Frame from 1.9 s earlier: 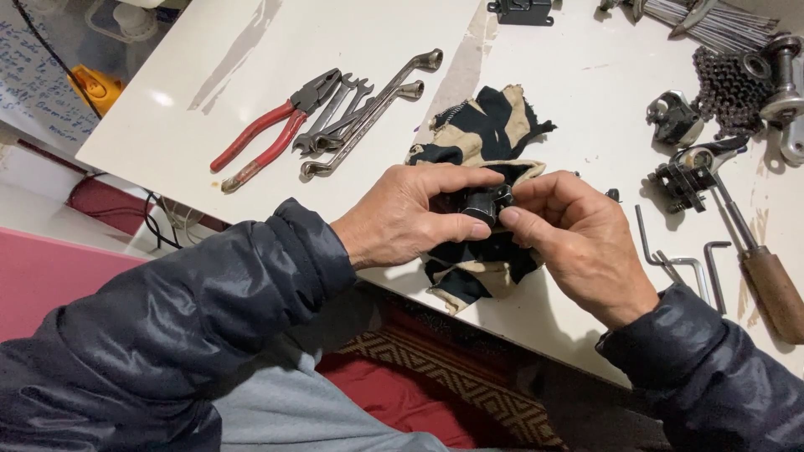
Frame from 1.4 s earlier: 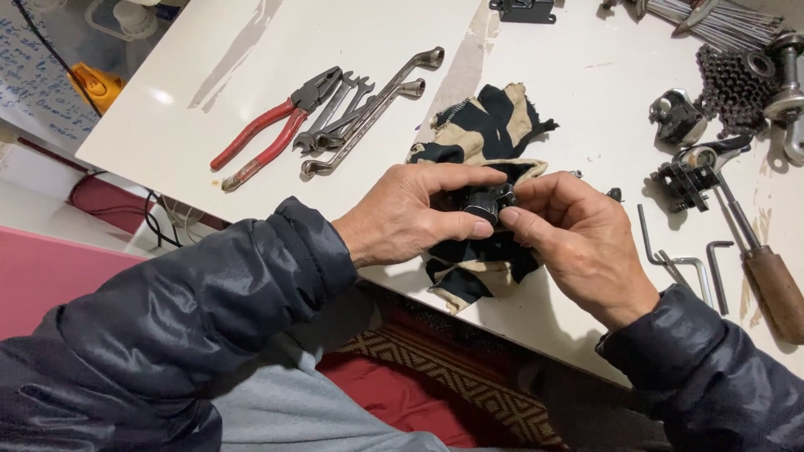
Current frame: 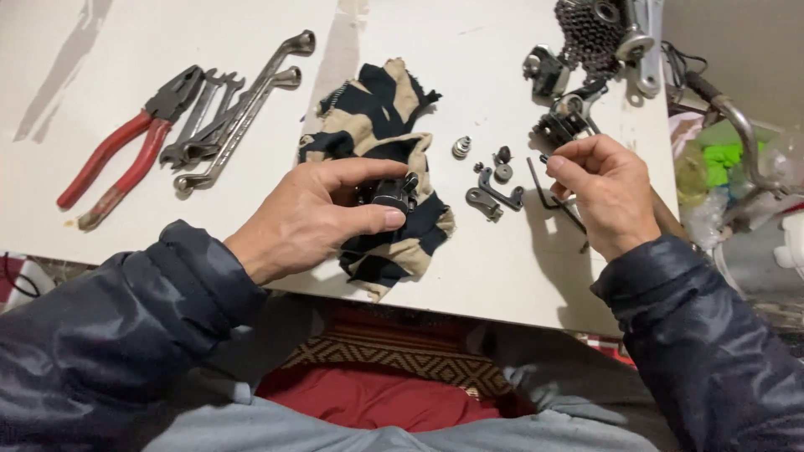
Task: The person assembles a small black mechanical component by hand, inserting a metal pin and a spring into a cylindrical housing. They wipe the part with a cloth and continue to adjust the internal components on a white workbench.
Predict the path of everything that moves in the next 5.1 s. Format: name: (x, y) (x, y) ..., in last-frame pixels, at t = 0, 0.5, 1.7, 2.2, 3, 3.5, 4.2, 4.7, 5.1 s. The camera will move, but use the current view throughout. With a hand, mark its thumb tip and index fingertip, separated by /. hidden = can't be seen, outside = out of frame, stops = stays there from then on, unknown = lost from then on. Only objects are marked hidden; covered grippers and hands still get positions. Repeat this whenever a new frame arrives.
black metal derailleur body with spring screws: (392, 195) (432, 196) (510, 172) (518, 199) (534, 197) (530, 201) (527, 204) stops
small black screw: (544, 159) (527, 170) (541, 174) (541, 174) hidden hidden hidden hidden hidden
left hand: (398, 216)/(408, 171) (435, 217)/(444, 171) (503, 162)/(511, 150) (519, 164)/(531, 202) (536, 168)/(545, 205) (535, 170)/(546, 209) (544, 169)/(538, 207) (549, 175)/(540, 215) (552, 179)/(527, 210)
right hand: (551, 162)/(556, 159) (533, 169)/(536, 172) (570, 228)/(563, 198) (550, 219)/(531, 208) (560, 208)/(561, 191) (566, 208)/(566, 205) (552, 211)/(554, 197) (556, 208)/(567, 205) (561, 203)/(549, 248)

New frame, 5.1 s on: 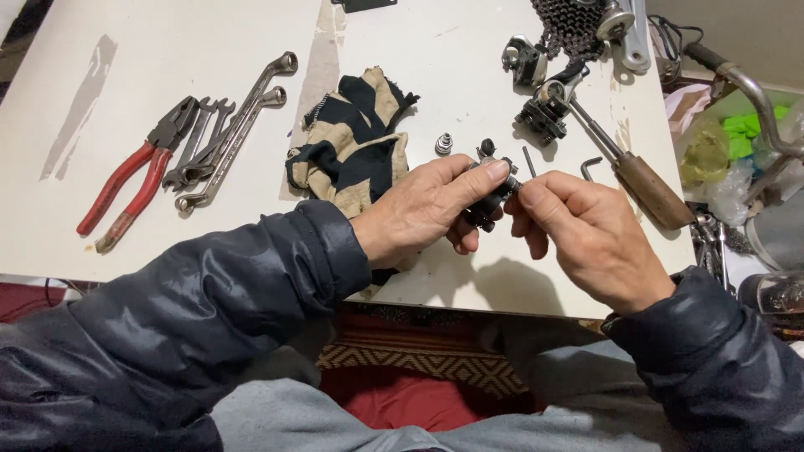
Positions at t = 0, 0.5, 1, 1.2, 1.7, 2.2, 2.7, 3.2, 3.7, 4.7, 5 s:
left hand: (503, 163)/(491, 197) (504, 162)/(501, 199) (501, 159)/(495, 196) (505, 161)/(498, 198) (502, 161)/(499, 196) (504, 162)/(499, 200) (509, 162)/(503, 199) (511, 158)/(499, 198) (512, 163)/(510, 198) (509, 164)/(508, 202) (505, 158)/(516, 210)
right hand: (524, 187)/(520, 232) (515, 195)/(527, 185) (521, 194)/(524, 185) (521, 193)/(527, 188) (519, 194)/(529, 191) (517, 198)/(529, 190) (531, 190)/(530, 192) (523, 194)/(529, 176) (537, 191)/(543, 189) stops

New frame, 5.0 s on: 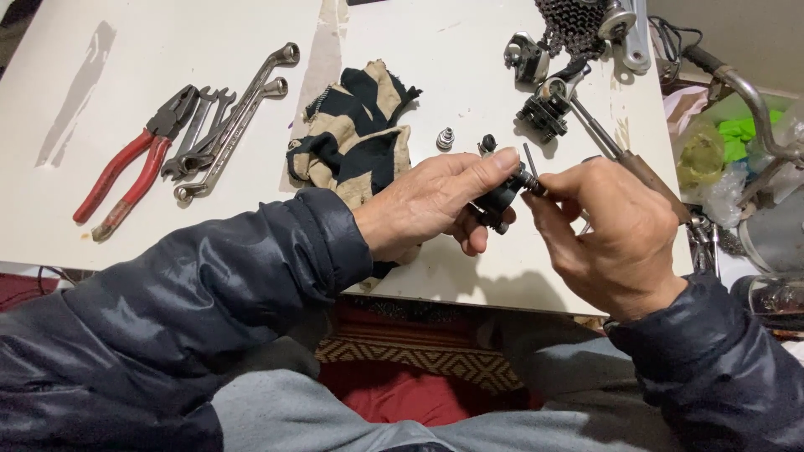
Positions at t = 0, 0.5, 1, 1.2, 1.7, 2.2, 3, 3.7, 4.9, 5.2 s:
black metal derailleur body with spring screws: (500, 192) (501, 188) (503, 181) (499, 187) (504, 194) (509, 197) (502, 203) (516, 202) (512, 186) (513, 202)
left hand: (513, 149)/(520, 202) (504, 148)/(513, 195) (521, 194)/(523, 194) (522, 206)/(517, 199) (527, 211)/(521, 211) (529, 214)/(519, 212) (516, 224)/(503, 207) (534, 222)/(526, 214) (537, 204)/(535, 198) (534, 223)/(509, 210)
right hand: (538, 188)/(547, 188) (541, 190)/(535, 186) (551, 188)/(555, 175) (549, 192)/(535, 198) (553, 194)/(545, 191) (569, 188)/(550, 223) (552, 197)/(556, 230) (557, 200)/(546, 217) (558, 202)/(551, 194) (551, 205)/(551, 239)

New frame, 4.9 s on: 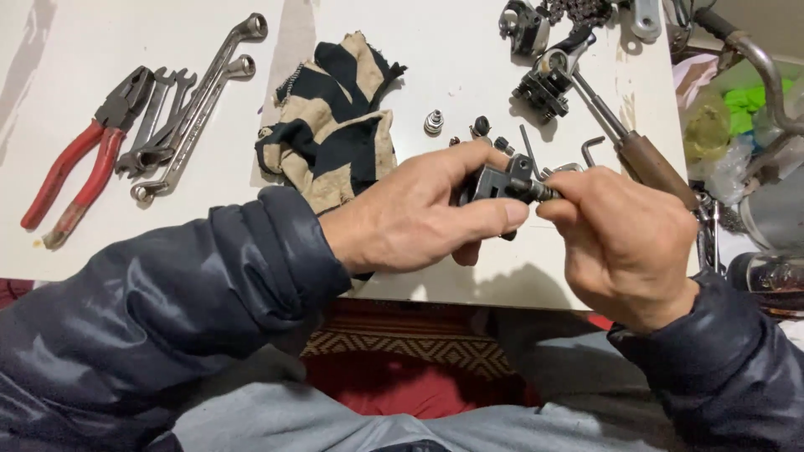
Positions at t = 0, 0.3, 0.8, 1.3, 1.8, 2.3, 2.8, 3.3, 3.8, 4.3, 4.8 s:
black metal derailleur body with spring screws: (496, 185) (499, 201) (502, 205) (498, 205) (495, 210) (497, 214) (498, 208) (508, 216) (485, 181) stops
left hand: (523, 210)/(523, 198) (521, 227)/(494, 211) (523, 234)/(492, 211) (517, 231)/(481, 212) (510, 240)/(478, 216) (506, 243)/(478, 219) (512, 236)/(477, 215) (509, 245)/(486, 214) (505, 206)/(498, 203) (510, 207)/(498, 207) (508, 202)/(492, 206)
right hand: (548, 204)/(541, 192) (541, 205)/(541, 241) (542, 203)/(533, 240) (535, 210)/(523, 216) (528, 210)/(537, 251) (529, 215)/(551, 247) (533, 209)/(539, 237) (533, 217)/(518, 225) (527, 194)/(533, 182) (533, 194)/(518, 189) (522, 207)/(536, 170)

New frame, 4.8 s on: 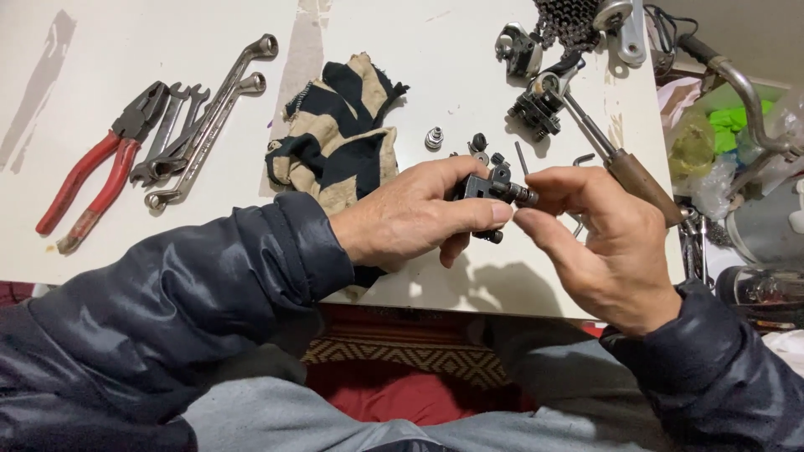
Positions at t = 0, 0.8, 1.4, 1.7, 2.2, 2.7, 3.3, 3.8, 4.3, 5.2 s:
black metal derailleur body with spring screws: (485, 191) (500, 196) (495, 198) (484, 202) (493, 205) (496, 205) (486, 190) (488, 180) (498, 185) (491, 186)
left hand: (511, 209)/(495, 212) (530, 215)/(517, 219) (525, 219)/(503, 221) (509, 223)/(494, 222) (521, 227)/(493, 225) (524, 231)/(488, 225) (510, 214)/(500, 205) (518, 207)/(504, 203) (526, 213)/(512, 192) (523, 209)/(507, 211)
right hand: (522, 214)/(535, 180) (549, 197)/(546, 195) (539, 210)/(529, 222) (538, 213)/(531, 242) (532, 214)/(529, 209) (547, 210)/(537, 238) (543, 193)/(530, 228) (537, 199)/(543, 187) (563, 177)/(537, 209) (541, 200)/(526, 218)

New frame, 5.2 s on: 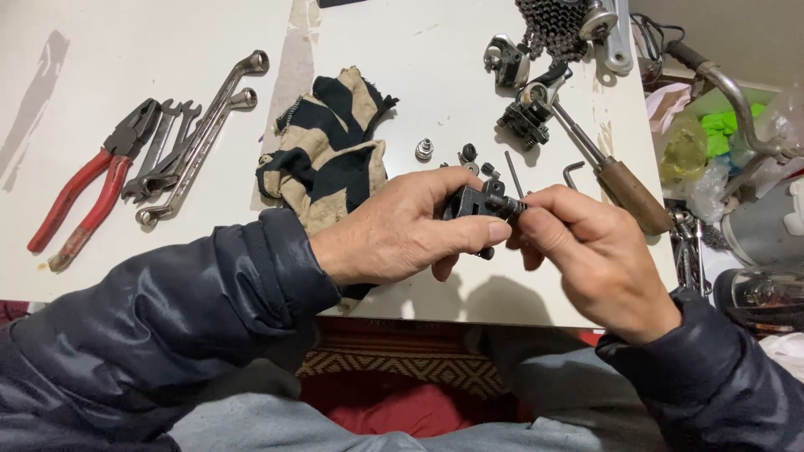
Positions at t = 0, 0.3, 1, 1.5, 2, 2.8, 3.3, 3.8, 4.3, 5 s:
black metal derailleur body with spring screws: (476, 203) (475, 199) (474, 202) (476, 203) (479, 209) (481, 188) (471, 230) (482, 226) (488, 217) (490, 225)
left hand: (506, 228)/(492, 228) (500, 221)/(490, 224) (501, 226)/(485, 222) (499, 229)/(489, 220) (503, 236)/(495, 228) (491, 208)/(485, 195) (473, 178)/(498, 230) (499, 212)/(503, 214) (513, 242)/(518, 212) (521, 251)/(516, 230)
right hand: (525, 216)/(512, 233) (518, 229)/(509, 209) (513, 225)/(514, 202) (515, 227)/(505, 214) (521, 225)/(516, 255) (501, 240)/(497, 227) (510, 236)/(508, 225) (527, 216)/(535, 189) (539, 218)/(541, 205) (546, 218)/(533, 246)

